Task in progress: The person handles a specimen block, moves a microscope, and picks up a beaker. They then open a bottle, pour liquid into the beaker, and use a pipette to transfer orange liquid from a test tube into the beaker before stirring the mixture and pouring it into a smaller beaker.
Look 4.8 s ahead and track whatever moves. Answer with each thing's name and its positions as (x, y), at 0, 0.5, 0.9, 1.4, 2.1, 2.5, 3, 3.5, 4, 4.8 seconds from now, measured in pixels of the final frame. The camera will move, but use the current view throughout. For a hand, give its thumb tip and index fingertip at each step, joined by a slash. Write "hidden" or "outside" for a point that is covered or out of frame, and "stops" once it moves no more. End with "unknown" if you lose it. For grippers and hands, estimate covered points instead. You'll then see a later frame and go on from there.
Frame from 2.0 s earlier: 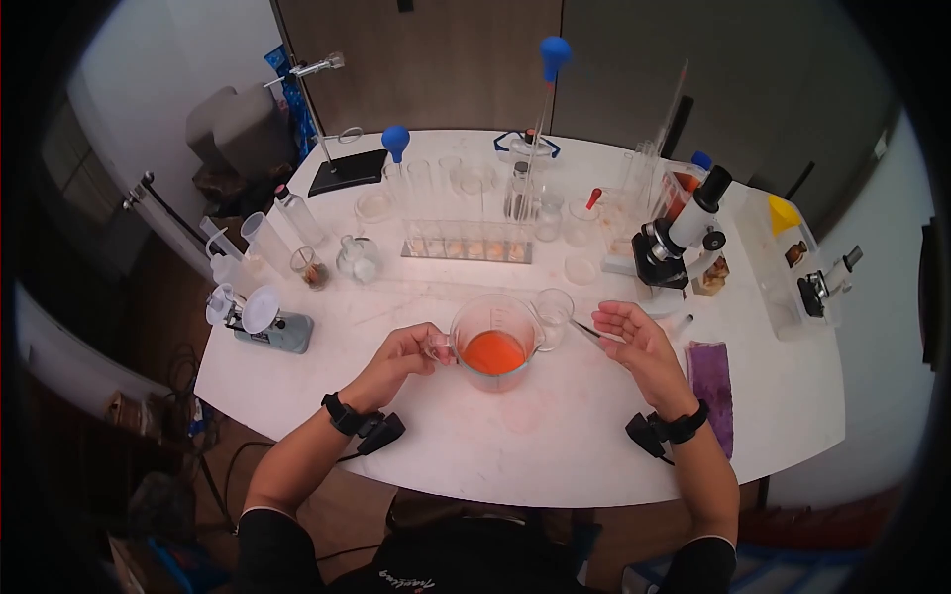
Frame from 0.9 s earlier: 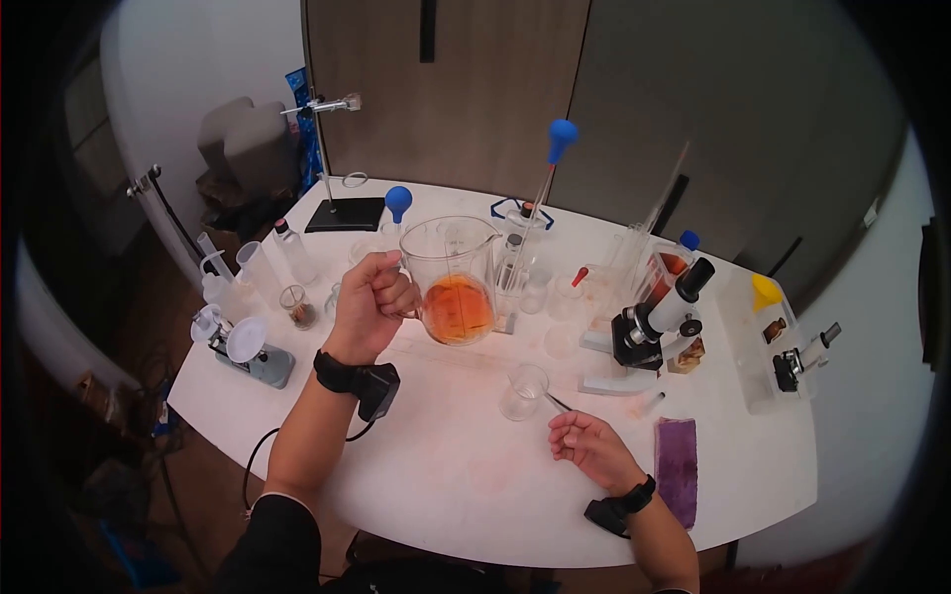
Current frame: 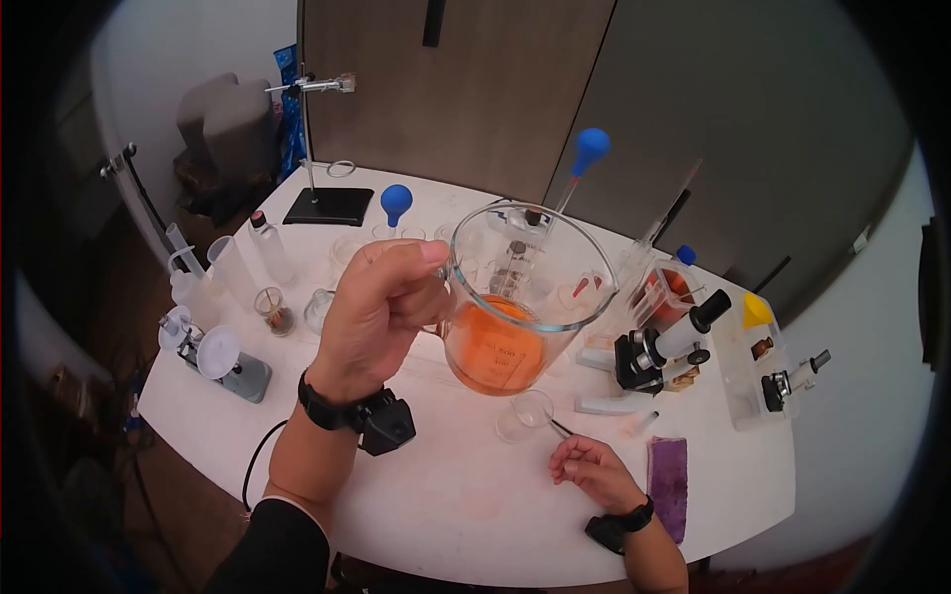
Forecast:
large glass beaker with handle: (516, 298) (544, 358) (531, 414) (522, 437) (516, 421) (542, 373) (526, 295) (554, 302) (545, 287) (551, 299)
left hand: (431, 242)/(393, 294) (492, 293)/(438, 326) (498, 327)/(436, 339) (497, 359)/(431, 344) (499, 343)/(435, 346) (498, 276)/(481, 319) (451, 237)/(412, 288) (503, 292)/(454, 302) (483, 270)/(447, 302) (504, 282)/(477, 299)

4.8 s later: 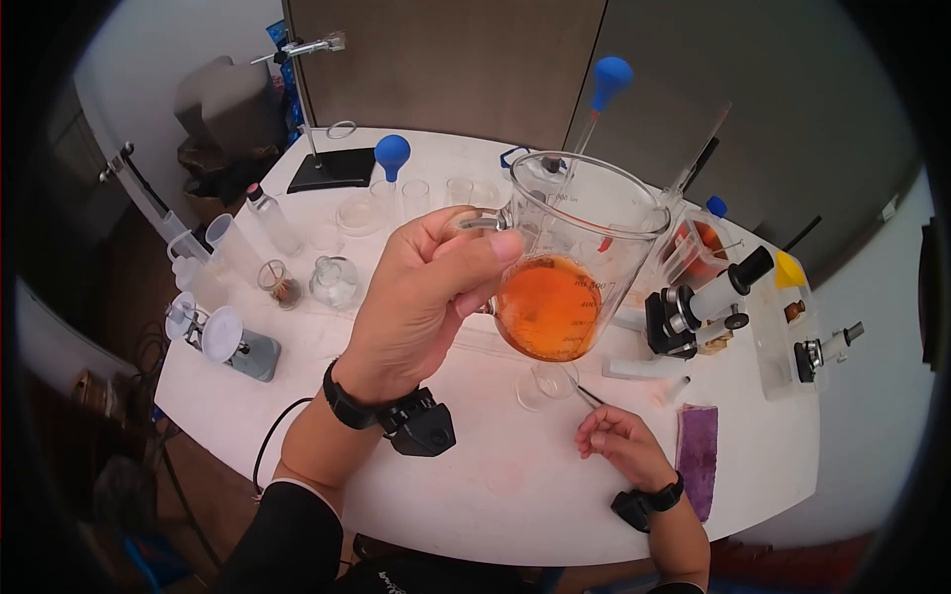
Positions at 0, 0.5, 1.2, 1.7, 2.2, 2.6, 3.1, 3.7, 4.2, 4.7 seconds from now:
large glass beaker with handle: (571, 255) (563, 245) (563, 246) (570, 251) (574, 258) (560, 244) (551, 238) (552, 238) (559, 246) (546, 235)
left hand: (510, 236)/(478, 259) (500, 225)/(470, 255) (500, 228)/(472, 255) (513, 236)/(486, 255) (514, 232)/(477, 261) (497, 227)/(460, 254) (485, 219)/(451, 250) (482, 219)/(447, 252) (483, 226)/(443, 260) (474, 215)/(435, 250)

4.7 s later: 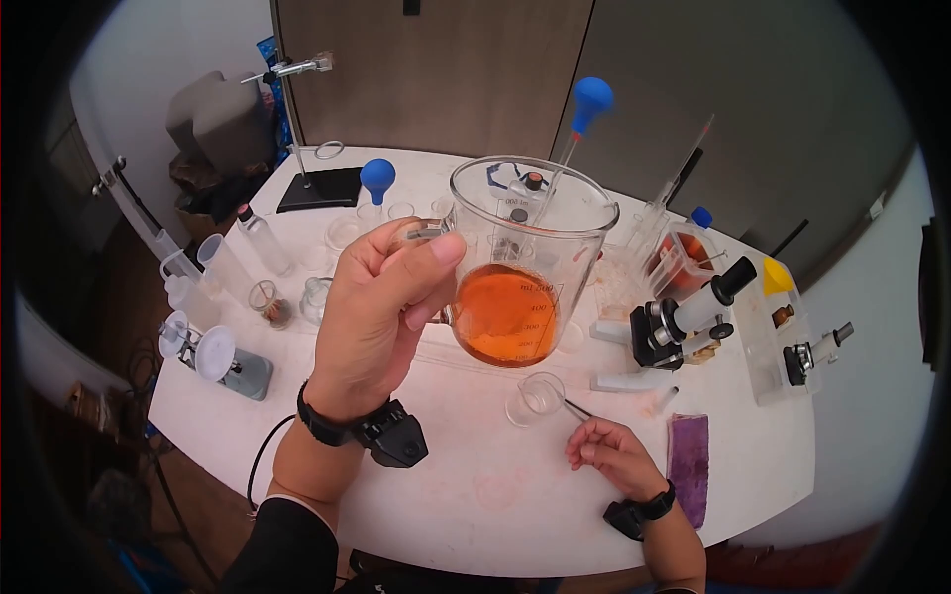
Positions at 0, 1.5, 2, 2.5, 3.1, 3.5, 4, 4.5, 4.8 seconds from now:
large glass beaker with handle: (523, 260) (522, 254) (525, 257) (532, 265) (525, 262) (537, 269) (523, 289) (516, 316) (511, 333)
left hand: (453, 242)/(417, 277) (449, 232)/(417, 269) (452, 240)/(423, 275) (454, 241)/(419, 278) (452, 241)/(420, 277) (466, 242)/(430, 280) (457, 263)/(402, 290) (461, 286)/(401, 314) (455, 307)/(403, 326)

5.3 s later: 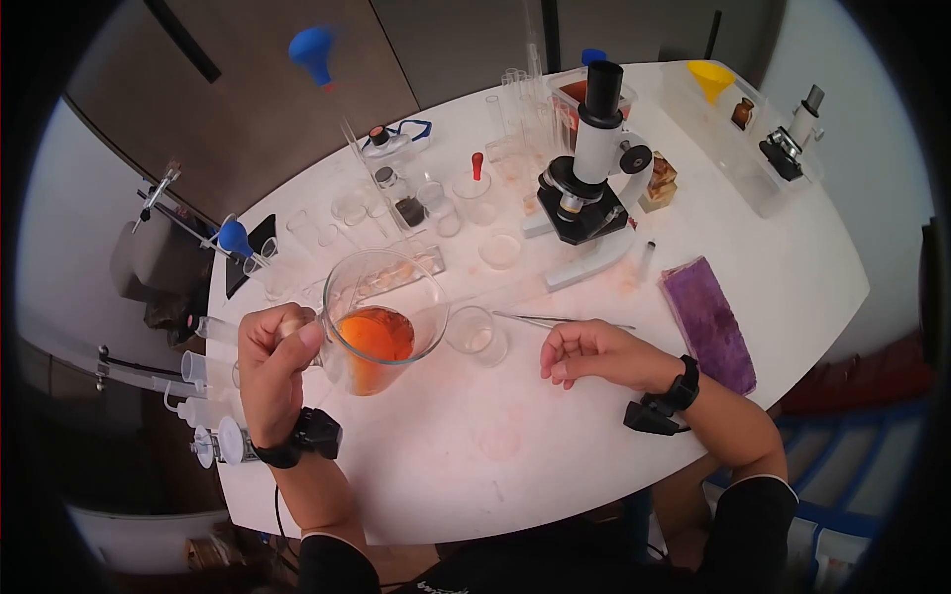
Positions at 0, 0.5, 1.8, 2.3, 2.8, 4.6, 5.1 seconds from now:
large glass beaker with handle: (380, 321) (385, 329) (393, 330) (398, 334) stops
left hand: (316, 332)/(281, 359) (324, 343)/(290, 364) (351, 338)/(304, 365) (363, 342)/(314, 369) (374, 346)/(325, 370) (374, 341)/(333, 366) (372, 341)/(339, 364)

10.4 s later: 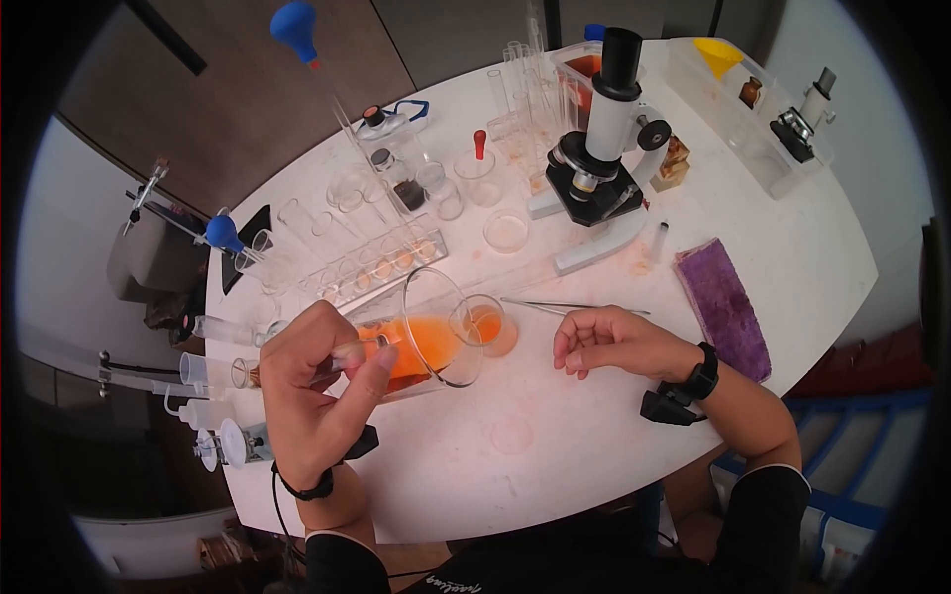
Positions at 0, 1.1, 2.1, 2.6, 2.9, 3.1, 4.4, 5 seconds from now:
large glass beaker with handle: (419, 339) (435, 333) (443, 336) stops

